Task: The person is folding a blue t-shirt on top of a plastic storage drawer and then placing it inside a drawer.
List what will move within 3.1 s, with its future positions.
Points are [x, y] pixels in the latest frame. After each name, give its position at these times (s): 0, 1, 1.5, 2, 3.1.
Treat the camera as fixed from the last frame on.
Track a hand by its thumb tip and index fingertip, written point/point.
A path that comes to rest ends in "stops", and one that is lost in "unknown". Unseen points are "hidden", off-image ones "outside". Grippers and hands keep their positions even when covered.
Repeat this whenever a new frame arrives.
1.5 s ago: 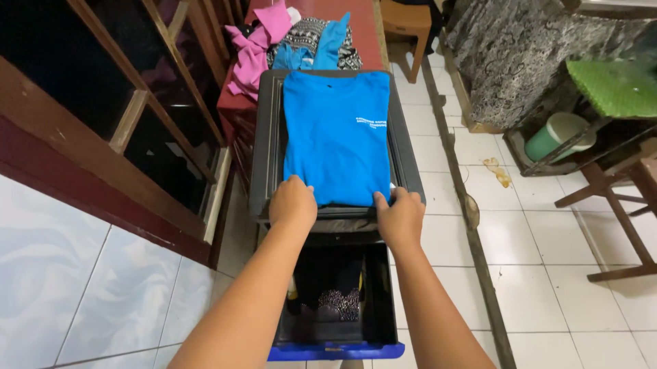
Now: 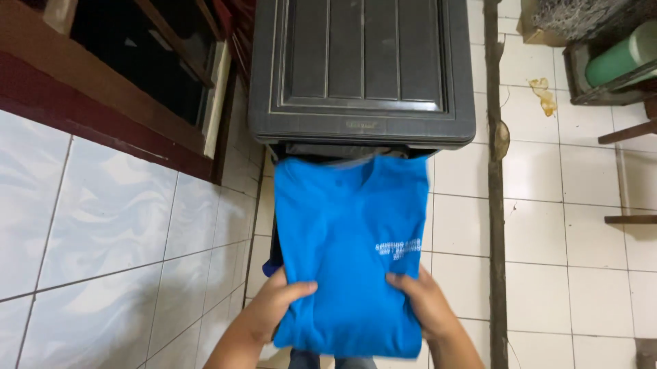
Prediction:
folded blue t-shirt: [350, 254] [336, 218] [334, 215] [337, 229] hidden
black plastic drawer with blue front: [344, 210] [344, 210] [344, 210] [344, 210] [342, 189]
left hand: [315, 284]/[323, 256] [314, 254]/[309, 242] [326, 261]/[323, 248] [334, 236]/[327, 224] [294, 204]/[301, 205]
right hand: [389, 276]/[382, 254] [359, 243]/[358, 236] [320, 219]/[306, 191] [357, 196]/[358, 182] [406, 205]/[393, 206]

